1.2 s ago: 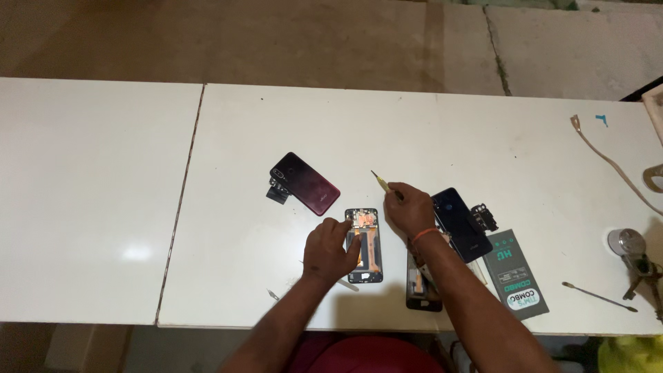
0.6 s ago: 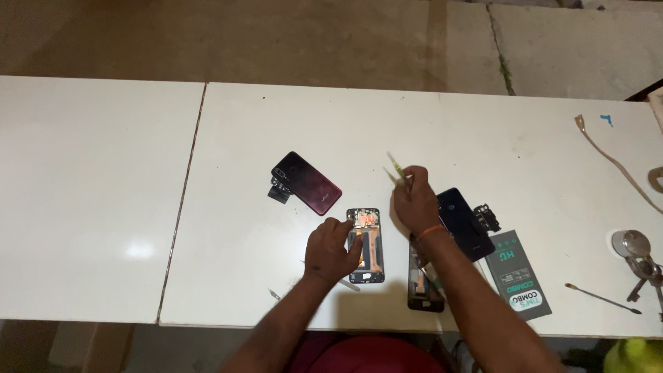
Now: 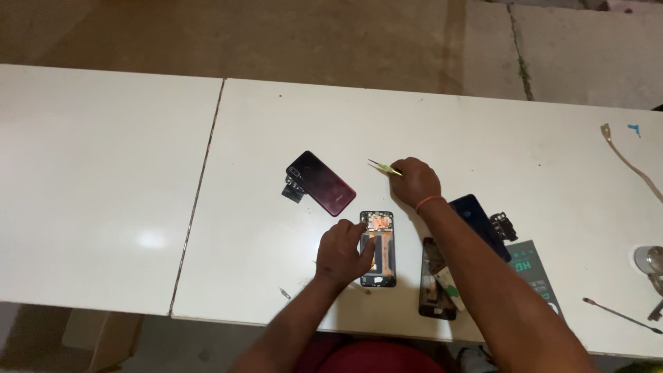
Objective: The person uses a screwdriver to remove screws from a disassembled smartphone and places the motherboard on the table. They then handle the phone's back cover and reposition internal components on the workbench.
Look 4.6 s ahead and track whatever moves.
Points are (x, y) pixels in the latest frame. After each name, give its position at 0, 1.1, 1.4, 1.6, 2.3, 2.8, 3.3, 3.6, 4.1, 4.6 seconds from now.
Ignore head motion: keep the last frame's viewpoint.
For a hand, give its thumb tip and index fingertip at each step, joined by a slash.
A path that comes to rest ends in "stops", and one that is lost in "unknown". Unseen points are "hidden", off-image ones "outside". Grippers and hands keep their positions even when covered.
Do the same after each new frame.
yellow-green tweezers: (388, 169) (394, 223) (393, 225) (395, 223) (402, 212) (398, 213) (398, 214) (398, 216) (417, 204) (438, 226)
left hand: (373, 242)/(365, 226) (374, 239)/(366, 223) (374, 239)/(366, 223) (373, 239)/(367, 223) (374, 239)/(366, 222) (374, 238)/(366, 221) (373, 237)/(365, 221) (373, 237)/(365, 220) (374, 239)/(366, 222) (373, 242)/(378, 225)
right hand: (390, 173)/(391, 171) (398, 226)/(398, 224) (397, 228)/(397, 224) (396, 227)/(397, 225) (398, 219)/(401, 219) (394, 221)/(399, 221) (394, 221)/(400, 216) (394, 221)/(400, 215) (424, 212)/(422, 199) (440, 225)/(431, 218)

